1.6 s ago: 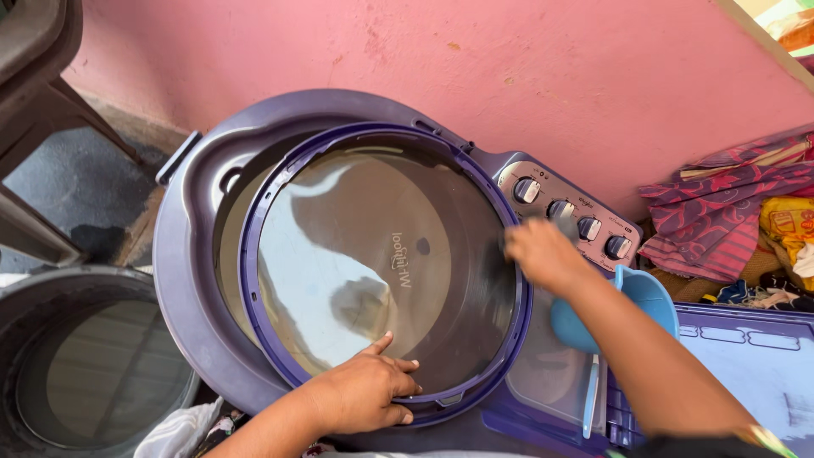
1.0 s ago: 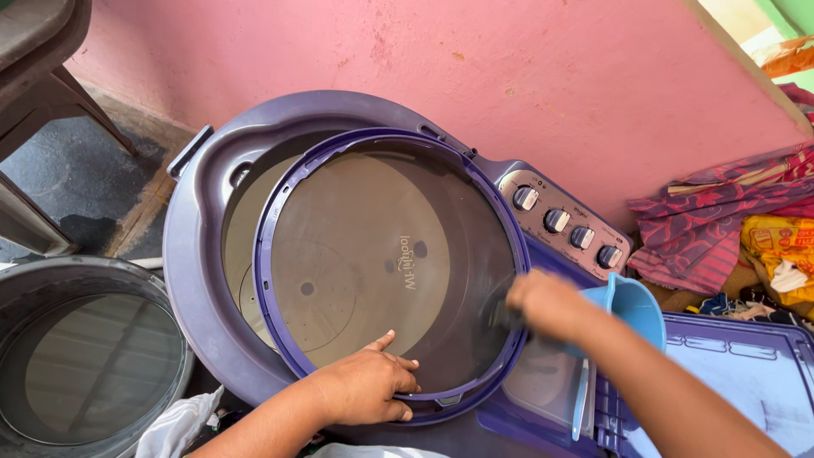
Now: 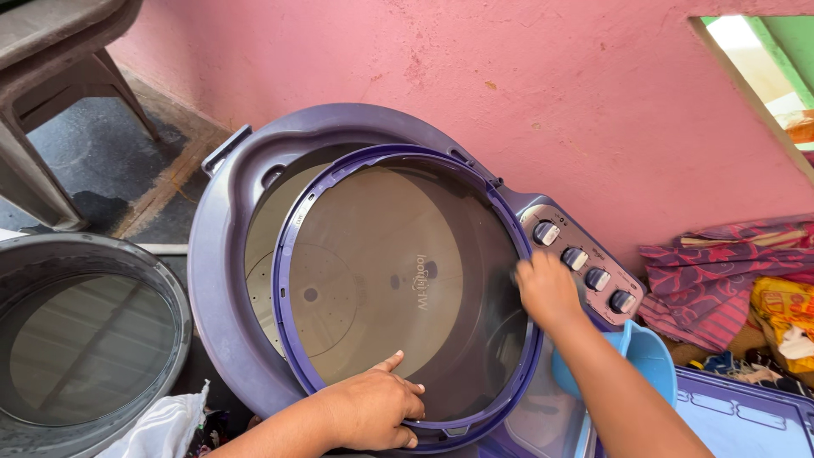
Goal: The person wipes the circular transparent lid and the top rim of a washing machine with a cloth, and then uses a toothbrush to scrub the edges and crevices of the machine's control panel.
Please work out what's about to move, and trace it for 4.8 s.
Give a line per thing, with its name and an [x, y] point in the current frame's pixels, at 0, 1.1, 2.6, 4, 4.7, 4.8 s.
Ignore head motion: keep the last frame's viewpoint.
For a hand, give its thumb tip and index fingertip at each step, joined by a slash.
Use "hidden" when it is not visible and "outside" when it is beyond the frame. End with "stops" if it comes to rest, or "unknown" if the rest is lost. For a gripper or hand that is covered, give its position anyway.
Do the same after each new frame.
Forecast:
round transparent washing machine lid with purple rim: [407, 288] [400, 304] [423, 316] stops
dark grey cloth: [516, 276] [540, 260] [506, 264] [472, 240] [430, 211] [455, 216]
left hand: [410, 445]/[408, 429] [412, 418]/[417, 391] [329, 223]/[330, 182] [330, 199]/[332, 182] stops
right hand: [515, 277]/[523, 271] [491, 243]/[493, 228] [475, 214]/[489, 220] [427, 189]/[440, 197] [360, 210]/[372, 196] [392, 201]/[404, 187]

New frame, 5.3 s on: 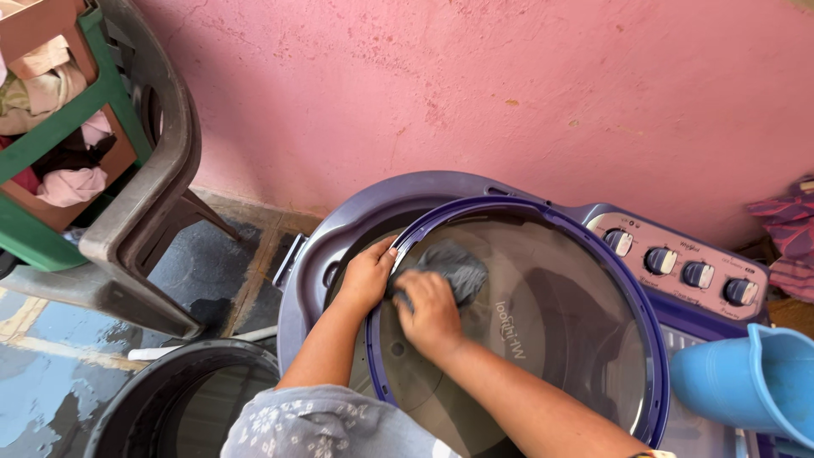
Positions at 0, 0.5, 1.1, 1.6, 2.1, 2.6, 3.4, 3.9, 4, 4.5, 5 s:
round transparent washing machine lid with purple rim: [516, 346] [519, 335] [518, 336] [515, 321] [486, 318] [493, 315] [501, 314] [521, 347] [525, 356] [524, 359] [518, 355]
dark grey cloth: [453, 274] [479, 379] [481, 379] [560, 389] [463, 373] [450, 355] [470, 368] [599, 450] outside outside outside
left hand: [393, 249]/[394, 237] [393, 247]/[392, 235] [397, 357]/[360, 325] [386, 341]/[357, 302] [358, 287]/[327, 278] [351, 318]/[336, 291] [358, 316]/[343, 289] [393, 313]/[403, 314] [398, 318]/[413, 322] [403, 334]/[398, 325] [407, 334]/[400, 329]
right hand: [398, 302]/[399, 284] outside/[460, 448] [475, 452]/[452, 427] outside [440, 434]/[419, 422] [436, 416]/[415, 398] [442, 417]/[426, 400] outside/[602, 438] outside outside outside

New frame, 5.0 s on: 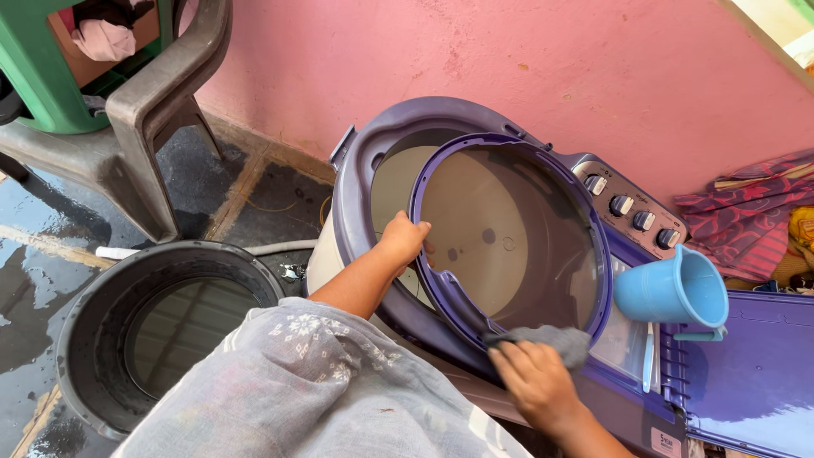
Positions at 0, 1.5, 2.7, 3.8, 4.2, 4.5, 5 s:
round transparent washing machine lid with purple rim: [510, 248] [497, 241] [503, 254] [480, 244] [459, 215] [457, 222] [451, 236]
dark grey cloth: [553, 343] [592, 369] [537, 346] [515, 367] [434, 327] [496, 333] [561, 294]
left hand: [426, 224]/[417, 225] [418, 217]/[412, 217] [420, 221]/[413, 221] [404, 201]/[392, 203] [395, 214]/[357, 193] [389, 225]/[351, 202] [377, 213]/[346, 188]
right hand: [506, 376]/[497, 346] [543, 368]/[534, 350] [472, 340]/[470, 317] [518, 354]/[515, 330] [432, 303]/[439, 279] [503, 318]/[503, 298] [587, 273]/[594, 267]

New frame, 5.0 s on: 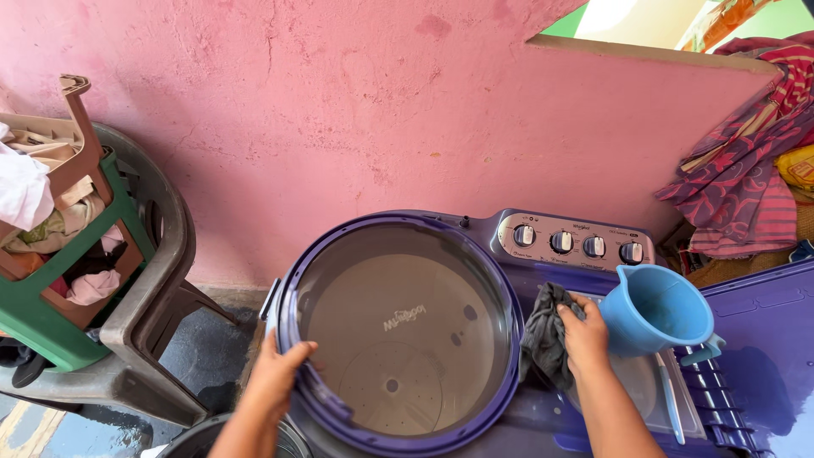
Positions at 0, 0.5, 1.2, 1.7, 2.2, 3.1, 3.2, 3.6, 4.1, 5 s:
round transparent washing machine lid with purple rim: [398, 331] [395, 336] [401, 334] [406, 337] [411, 340] [424, 343] [423, 346] [429, 352] [436, 351] [431, 306]
dark grey cloth: [546, 338] [550, 344] [517, 253] [523, 302] [433, 272] [530, 404] [556, 414] [582, 413] [554, 427] [411, 452]
left hand: [310, 343]/[285, 326] [302, 309]/[267, 287] [295, 338]/[283, 301] [304, 323]/[289, 294] [310, 324]/[300, 298] [318, 317]/[309, 294] [320, 317]/[303, 292] [298, 418]/[300, 377] [311, 389]/[313, 352] [288, 337]/[278, 290]
right hand: [560, 307]/[566, 296] [560, 332]/[565, 317] [483, 254]/[470, 248] [527, 305]/[523, 287] [489, 268]/[476, 261] [582, 398]/[573, 394] [608, 401]/[598, 395] [585, 409]/[569, 388] [557, 394]/[559, 369] [591, 333]/[611, 298]

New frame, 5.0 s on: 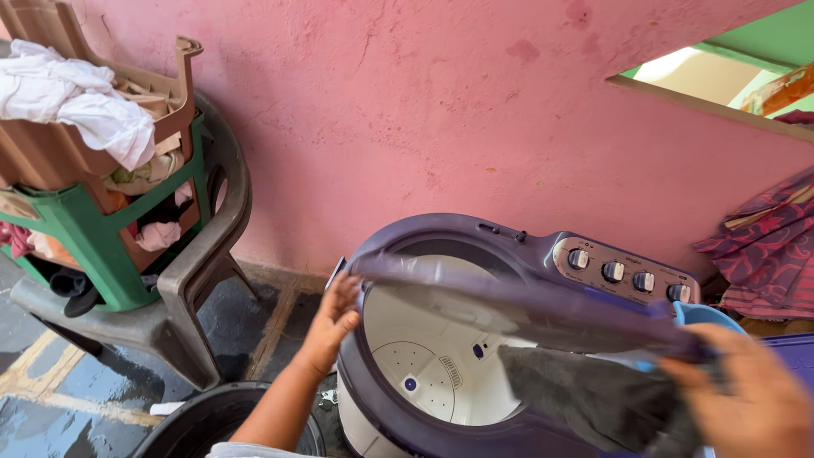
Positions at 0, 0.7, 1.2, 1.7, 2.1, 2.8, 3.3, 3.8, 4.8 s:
round transparent washing machine lid with purple rim: [521, 308] [473, 296] [453, 311] [441, 322] [454, 325] [458, 340] [449, 333] [454, 333] [476, 314]
dark grey cloth: [604, 397] [595, 373] [582, 399] [569, 426] [569, 426] [569, 426] [569, 426] [588, 457] [510, 366]
left hand: [357, 317]/[346, 273] [341, 277]/[353, 266] [345, 293]/[354, 290] [351, 308]/[349, 315] [354, 288]/[336, 269] [368, 294]/[348, 278] [362, 287]/[343, 277] [363, 282]/[342, 259] [371, 309]/[360, 283]
right hand: [666, 362]/[692, 332] [640, 326]/[622, 306] [602, 427]/[589, 406] [533, 386]/[552, 377] [554, 378]/[565, 372] [555, 399]/[569, 381] [550, 399]/[563, 387] [575, 424]/[574, 406] [479, 343]/[495, 310]

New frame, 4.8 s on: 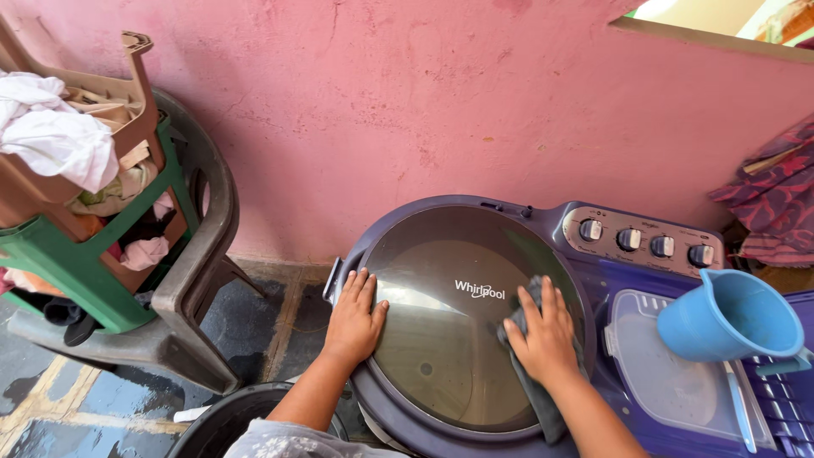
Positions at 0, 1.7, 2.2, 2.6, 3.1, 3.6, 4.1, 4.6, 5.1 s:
dark grey cloth: [541, 363] [665, 389] [665, 389] [665, 389] [665, 389] [665, 389] [665, 389] hidden hidden
off-white cloth: hidden outside outside outside [592, 194] [490, 291] [499, 285] [470, 261] [446, 284]
right hand: [503, 327]/[516, 290] outside outside unknown

